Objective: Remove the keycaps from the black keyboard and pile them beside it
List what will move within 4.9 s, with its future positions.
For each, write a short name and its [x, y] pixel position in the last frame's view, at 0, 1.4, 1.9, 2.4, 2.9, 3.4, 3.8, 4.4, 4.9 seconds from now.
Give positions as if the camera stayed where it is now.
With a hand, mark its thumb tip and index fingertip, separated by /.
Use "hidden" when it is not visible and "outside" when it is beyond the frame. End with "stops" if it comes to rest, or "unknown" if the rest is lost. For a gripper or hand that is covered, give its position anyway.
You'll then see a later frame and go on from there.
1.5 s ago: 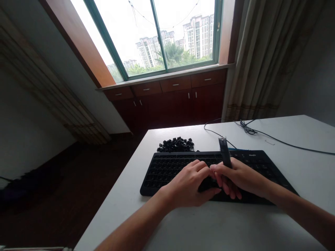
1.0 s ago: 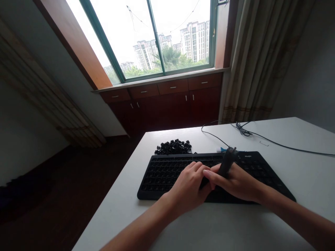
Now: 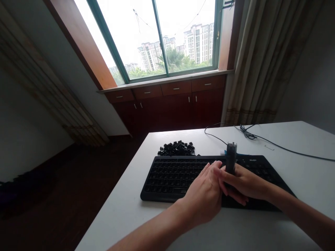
black keycap puller: [230, 163] [226, 159] [241, 147] [242, 149] [240, 152] [230, 165] [233, 171] [227, 167] [213, 161]
left hand: [222, 189]/[234, 171] [218, 191]/[216, 174] [218, 190]/[216, 173] [218, 189]/[216, 180] [217, 188]/[214, 184] [217, 187]/[213, 184] [217, 190]/[214, 184] [217, 187]/[220, 171] [222, 196]/[222, 163]
right hand: [214, 172]/[229, 196] [216, 165]/[225, 180] [229, 149]/[224, 159] [228, 145]/[221, 152] [219, 155]/[225, 169] [214, 169]/[223, 184] [212, 177]/[222, 187] [209, 168]/[216, 182] [201, 158]/[210, 173]

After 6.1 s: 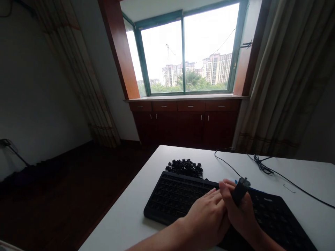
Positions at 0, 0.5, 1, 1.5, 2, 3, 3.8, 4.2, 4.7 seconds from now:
black keycap puller: [237, 195] [249, 187] [246, 186] [247, 184] [243, 187] [243, 179] [236, 183] [217, 184] [236, 190]
black keycap: hidden [218, 208] [181, 163] hidden hidden hidden hidden hidden hidden
left hand: [234, 219]/[241, 200] [219, 206]/[216, 206] [182, 165]/[184, 166] [196, 173]/[197, 169] [217, 197]/[217, 190] [226, 214]/[228, 213] [220, 213]/[218, 190] [242, 223]/[224, 182] [255, 234]/[231, 185]
right hand: [220, 183]/[224, 204] [232, 177]/[238, 199] [229, 178]/[236, 200] [233, 174]/[230, 188] [226, 174]/[223, 187] [226, 173]/[235, 190] [221, 181]/[229, 195] [209, 181]/[216, 197] [219, 181]/[225, 199]

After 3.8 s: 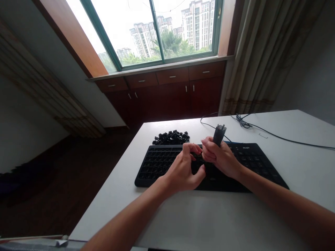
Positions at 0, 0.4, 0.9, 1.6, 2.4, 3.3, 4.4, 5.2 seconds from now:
black keycap puller: [217, 140] [200, 146] [217, 146] [231, 134] [231, 135] [233, 129] [222, 136] [215, 143]
black keycap: hidden hidden hidden [212, 165] [164, 138] [163, 139] hidden hidden
left hand: [204, 168]/[201, 151] [222, 171]/[207, 143] [233, 176]/[213, 144] [215, 170]/[213, 164] [166, 138]/[167, 137] [165, 138]/[166, 136] [211, 166]/[207, 152] [228, 156]/[219, 144]
right hand: [203, 141]/[211, 152] [192, 145]/[200, 156] [202, 143]/[208, 157] [215, 132]/[224, 146] [216, 133]/[222, 146] [220, 125]/[223, 135] [207, 138]/[218, 148] [201, 140]/[209, 151]

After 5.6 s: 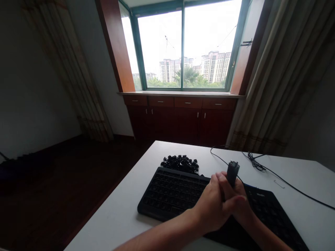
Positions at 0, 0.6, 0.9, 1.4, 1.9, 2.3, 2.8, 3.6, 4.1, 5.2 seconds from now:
black keycap puller: [231, 178] [249, 173] [246, 173] [252, 169] [250, 167] [250, 167] [248, 179] [253, 186] [246, 181] hidden
black keycap: hidden [224, 198] [195, 160] [180, 160] hidden hidden hidden hidden hidden hidden
left hand: [246, 204]/[234, 180] [228, 205]/[226, 197] [196, 163]/[196, 158] [184, 160]/[183, 158] [208, 178]/[209, 175] [237, 227]/[232, 209] [236, 223]/[235, 216] [236, 224]/[233, 219] [235, 224]/[226, 219] outside/[248, 195]
right hand: [216, 173]/[223, 187] [232, 167]/[242, 185] [230, 169]/[239, 186] [239, 161]/[239, 163] [237, 161]/[235, 165] [240, 158]/[242, 171] [237, 170]/[244, 188] [241, 175]/[245, 197] [237, 177]/[244, 203] unknown

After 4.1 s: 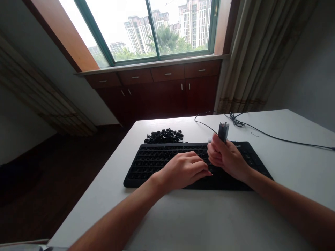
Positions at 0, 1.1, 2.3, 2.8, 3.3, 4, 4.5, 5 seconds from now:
black keycap puller: [222, 138] hidden [229, 138] [231, 135] [228, 135] [210, 139] [226, 135] [231, 135]
left hand: [213, 175]/[206, 173] [235, 194]/[225, 150] [171, 134]/[170, 134] [170, 135]/[169, 134] [210, 165]/[211, 160] [208, 169]/[205, 155] [213, 167]/[212, 159] [212, 166]/[211, 162]

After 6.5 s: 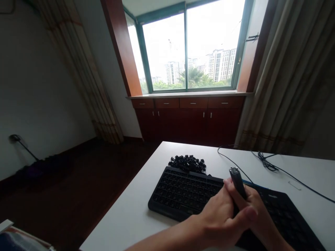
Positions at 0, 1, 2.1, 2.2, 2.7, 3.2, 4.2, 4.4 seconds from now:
black keycap puller: [239, 186] [246, 191] [264, 184] [267, 183] [266, 187] [265, 185] [262, 184] [261, 183]
black keycap: hidden hidden hidden hidden [230, 204] [218, 180] hidden hidden
left hand: [259, 221]/[245, 183] [257, 220]/[255, 189] [247, 222]/[241, 198] [246, 227]/[232, 202] [233, 209]/[224, 205] [219, 184]/[220, 183] [218, 185]/[217, 178] [218, 184]/[215, 175]
right hand: [226, 184]/[234, 199] [232, 183]/[243, 200] [246, 175]/[253, 198] [248, 176]/[255, 200] [247, 179]/[257, 200] [246, 179]/[257, 202] [243, 178]/[253, 200] [243, 178]/[253, 200]

